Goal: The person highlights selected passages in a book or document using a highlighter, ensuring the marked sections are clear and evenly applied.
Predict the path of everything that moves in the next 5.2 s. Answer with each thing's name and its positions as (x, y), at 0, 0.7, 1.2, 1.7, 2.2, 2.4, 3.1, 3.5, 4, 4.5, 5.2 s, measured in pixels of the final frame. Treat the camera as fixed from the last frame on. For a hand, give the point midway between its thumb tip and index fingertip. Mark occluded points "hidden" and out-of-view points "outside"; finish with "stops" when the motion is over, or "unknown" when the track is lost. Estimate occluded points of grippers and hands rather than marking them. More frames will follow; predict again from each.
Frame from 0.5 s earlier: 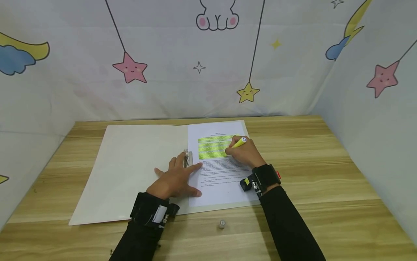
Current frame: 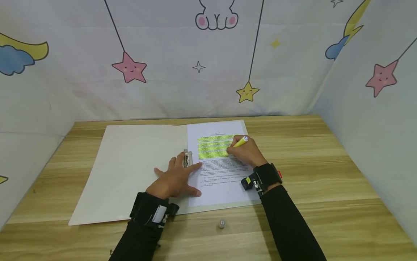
yellow highlighter pen: (239, 144) (242, 143) (243, 142) (244, 142) (247, 142) (247, 141) (250, 140) (253, 140) (255, 140) stops
right hand: (227, 150) (230, 150) (231, 150) (232, 149) (235, 149) (236, 149) (238, 147) (241, 147) (242, 148) stops

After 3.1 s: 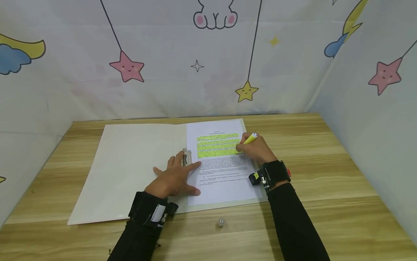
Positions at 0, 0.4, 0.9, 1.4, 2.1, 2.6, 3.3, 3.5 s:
yellow highlighter pen: (249, 141) (252, 141) (253, 141) (254, 141) (256, 140) (226, 141) (215, 149) (214, 149)
right hand: (237, 148) (239, 148) (241, 149) (242, 148) (244, 148) (211, 145) (201, 155) (200, 155)

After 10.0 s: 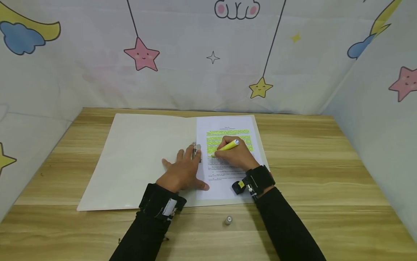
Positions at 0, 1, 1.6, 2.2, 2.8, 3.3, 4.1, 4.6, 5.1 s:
yellow highlighter pen: (227, 146) (230, 146) (231, 146) (232, 146) (234, 146) (235, 145) (237, 145) stops
right hand: (214, 153) (216, 153) (217, 152) (219, 152) (221, 152) (222, 152) (223, 152) stops

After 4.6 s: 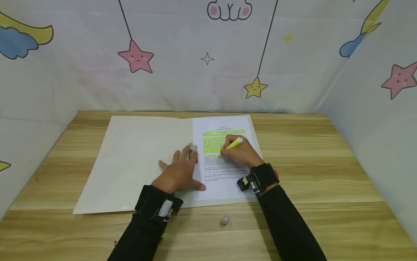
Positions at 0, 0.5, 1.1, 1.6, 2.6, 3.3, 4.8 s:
yellow highlighter pen: (233, 145) (235, 144) (237, 144) (239, 144) (241, 143) (244, 143) (247, 143)
right hand: (220, 152) (222, 152) (224, 152) (225, 151) (228, 151) (230, 151) (235, 151)

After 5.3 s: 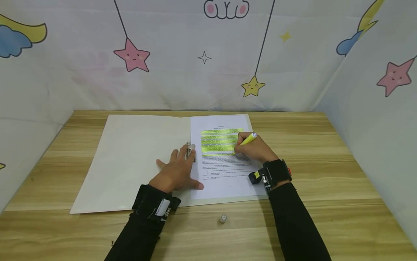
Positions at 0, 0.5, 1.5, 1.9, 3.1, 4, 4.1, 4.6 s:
yellow highlighter pen: (247, 141) (249, 141) (253, 140) (254, 141) (258, 140) (260, 140) stops
right hand: (233, 150) (236, 150) (239, 149) (241, 149) (244, 149) (246, 149) stops

